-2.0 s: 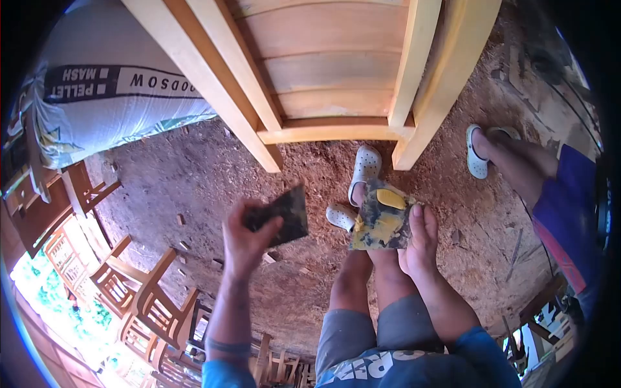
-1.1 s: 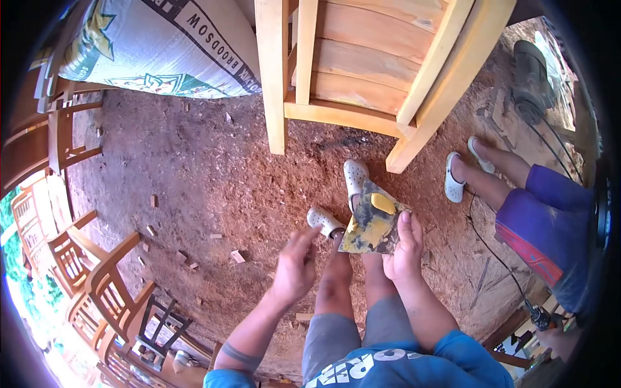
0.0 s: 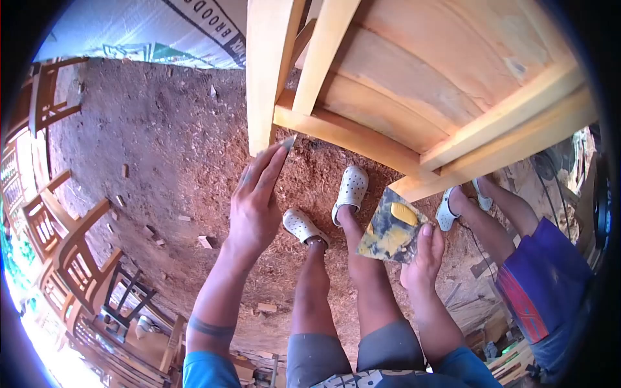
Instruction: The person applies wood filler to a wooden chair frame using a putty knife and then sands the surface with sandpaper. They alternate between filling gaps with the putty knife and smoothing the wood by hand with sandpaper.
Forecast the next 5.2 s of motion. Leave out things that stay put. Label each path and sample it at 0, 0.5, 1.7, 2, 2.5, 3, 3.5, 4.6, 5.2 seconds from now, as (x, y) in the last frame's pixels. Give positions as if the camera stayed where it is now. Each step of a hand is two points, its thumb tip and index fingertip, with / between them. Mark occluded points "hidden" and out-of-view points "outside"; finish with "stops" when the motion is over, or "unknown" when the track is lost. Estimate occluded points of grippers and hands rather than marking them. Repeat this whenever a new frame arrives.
dark metal scraper blade: (285, 147) (270, 138) (282, 146) (265, 124) (294, 168) (321, 223) (317, 218) (311, 136) (282, 151)
metal plate with yellow filler: (393, 229) (364, 239) (373, 238) (370, 240) (375, 232) (372, 215) (407, 220) (398, 240) (393, 238)
left hand: (264, 182)/(284, 147) (284, 169)/(286, 128) (295, 173)/(307, 142) (276, 148)/(295, 113) (286, 187)/(306, 158) (317, 254)/(334, 230) (310, 227)/(315, 204) (302, 131)/(312, 114) (276, 150)/(280, 132)
right hand: (432, 224)/(412, 219) (398, 230)/(383, 229) (406, 230)/(393, 230) (404, 231)/(390, 231) (408, 224)/(391, 222) (410, 210)/(395, 198) (444, 221)/(428, 209) (431, 235)/(412, 229) (430, 233)/(410, 226)

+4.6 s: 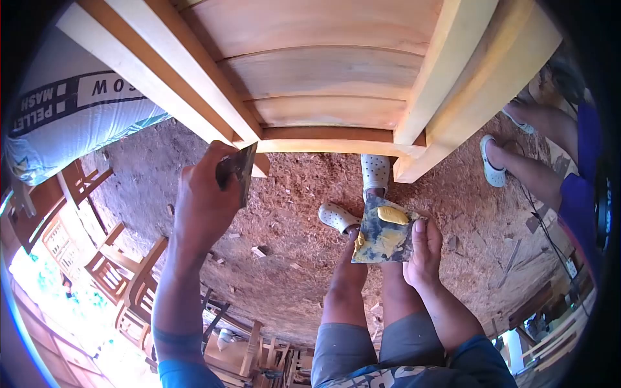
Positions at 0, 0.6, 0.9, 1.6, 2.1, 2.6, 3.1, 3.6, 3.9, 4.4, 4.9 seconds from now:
dark metal scraper blade: (241, 173) (232, 188) (222, 163) (220, 171) (280, 289) (261, 312) (260, 314) (233, 205) (230, 163) (239, 173) (238, 178)
metal plate with yellow filler: (385, 233) (376, 233) (368, 237) (379, 235) (347, 273) (324, 294) (300, 299) (340, 255) (362, 230) (356, 221) (363, 218)
left hand: (230, 173)/(234, 155) (228, 189)/(224, 175) (212, 157)/(209, 141) (212, 170)/(206, 154) (271, 284)/(270, 261) (257, 313)/(253, 299) (263, 330)/(275, 320) (242, 217)/(227, 198) (247, 181)/(229, 164) (266, 185)/(235, 160) (262, 192)/(231, 171)
right hand: (422, 222)/(404, 216) (415, 221)/(397, 215) (406, 223)/(389, 219) (415, 224)/(400, 215) (378, 252)/(358, 238) (348, 282)/(338, 273) (314, 296)/(311, 287) (360, 250)/(353, 244) (380, 213)/(375, 210) (370, 201)/(367, 191) (378, 196)/(372, 188)

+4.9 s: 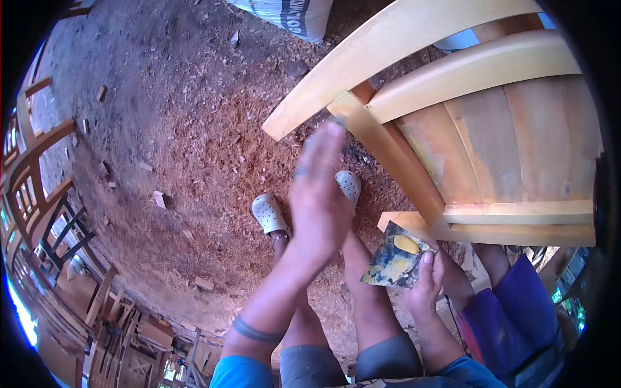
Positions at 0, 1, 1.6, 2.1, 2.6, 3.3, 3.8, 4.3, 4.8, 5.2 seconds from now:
dark metal scraper blade: (325, 136) (356, 142) (320, 114) (316, 123) (320, 228) (302, 248) (302, 133) (315, 127) (322, 131) (309, 131)
metal plate with yellow filler: (396, 259) (392, 262) (395, 266) (396, 269) (398, 247) (377, 240) (401, 229) (416, 238) (409, 246) (410, 242)
left hand: (330, 174)/(341, 125) (333, 166)/(356, 115) (327, 110)/(339, 81) (321, 112)/(327, 86) (311, 241)/(327, 204) (287, 284)/(320, 263) (283, 179)/(298, 130) (345, 152)/(344, 112) (324, 156)/(313, 106) (315, 162)/(306, 113)
right hand: (432, 252)/(417, 238) (428, 255)/(410, 251) (430, 262)/(413, 259) (430, 266)/(414, 263) (441, 243)/(423, 224) (428, 241)/(409, 227) (441, 237)/(427, 219) (451, 242)/(441, 227) (445, 249)/(439, 227) (450, 244)/(439, 229)

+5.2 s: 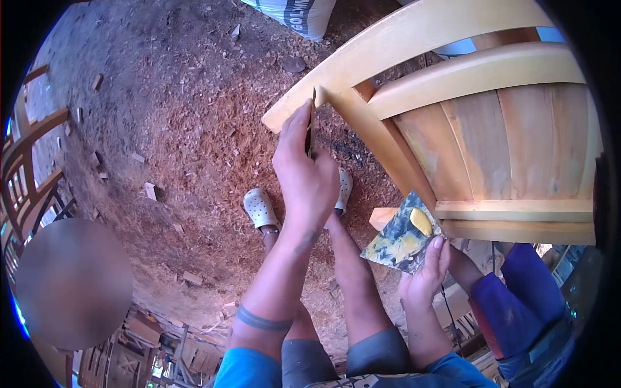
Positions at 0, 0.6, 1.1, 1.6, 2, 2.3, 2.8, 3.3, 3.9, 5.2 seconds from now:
dark metal scraper blade: (311, 124) (354, 141) (331, 130) (354, 133) (336, 114) (328, 113) (326, 105) (271, 233) (211, 312) outside
metal plate with yellow filler: (404, 236) (410, 236) (413, 239) (412, 243) (413, 243) (415, 242) (412, 245) (400, 252) (316, 322) (369, 366)
left hand: (316, 155)/(309, 106) (361, 175)/(373, 125) (330, 153)/(333, 100) (348, 155)/(353, 101) (328, 106)/(341, 83) (332, 99)/(342, 82) (342, 93)/(346, 77) (255, 233)/(260, 211) (191, 324)/(193, 282) outside/(330, 386)
right hand: (443, 239)/(432, 224) (443, 241)/(435, 222) (450, 240)/(438, 225) (447, 246)/(436, 229) (446, 249)/(435, 232) (447, 247)/(434, 234) (447, 251)/(434, 238) (437, 256)/(423, 240) (366, 329)/(350, 303) (393, 369)/(387, 357)

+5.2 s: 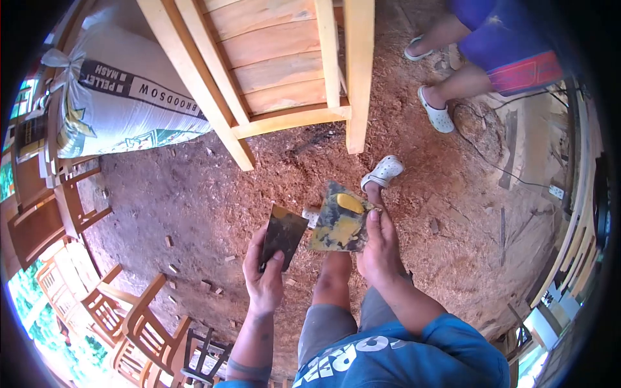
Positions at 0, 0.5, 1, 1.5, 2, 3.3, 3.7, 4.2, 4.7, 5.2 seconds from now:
dark metal scraper blade: (282, 237) (286, 210) (317, 185) (227, 158) (248, 146) (349, 147) (337, 159) (342, 182) (330, 171) (318, 175)
metal plate with yellow filler: (343, 220) (341, 186) (341, 165) (373, 158) (410, 144) (388, 157) (375, 160) (361, 157) (353, 153) (349, 155)
left hand: (277, 256)/(268, 227) (287, 229)/(279, 199) (322, 218)/(315, 184) (231, 159)/(219, 151) (262, 156)/(244, 141) (368, 176)/(378, 154) (354, 184)/(359, 163) (335, 201)/(352, 176) (337, 203)/(330, 165) (318, 198)/(335, 170)
right hand: (377, 211)/(364, 206) (371, 170)/(357, 169) (364, 144)/(351, 150) (393, 137)/(384, 141) (430, 126)/(421, 126) (398, 138)/(386, 146) (384, 139)/(376, 147) (373, 135)/(367, 140) (372, 129)/(358, 136) (366, 134)/(357, 139)

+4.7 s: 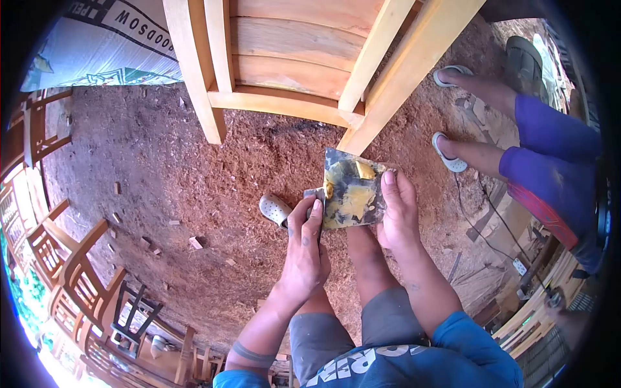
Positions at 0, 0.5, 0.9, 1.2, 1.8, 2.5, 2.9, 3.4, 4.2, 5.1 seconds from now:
dark metal scraper blade: (315, 202) (300, 208) (209, 145) (214, 102) (237, 115) (208, 114) (296, 122) (222, 126) (279, 122) (297, 157)
metal plate with yellow filler: (353, 190) (348, 193) (355, 216) (355, 214) (376, 205) (386, 209) (387, 204) (390, 203) (393, 203) (404, 199)
left hand: (310, 241)/(320, 199) (291, 238)/(324, 210) (212, 162)/(202, 130) (235, 125)/(216, 96) (238, 136)/(225, 102) (214, 125)/(204, 99) (300, 145)/(290, 114) (223, 133)/(209, 123) (298, 129)/(278, 107) (304, 162)/(288, 141)
right hand: (389, 171)/(367, 169) (381, 178)/(365, 175) (384, 197)/(373, 197) (371, 193)/(364, 199) (383, 184)/(381, 189) (393, 187)/(392, 193) (393, 183)/(392, 189) (397, 182)/(394, 188) (400, 183)/(397, 189) (410, 177)/(407, 182)

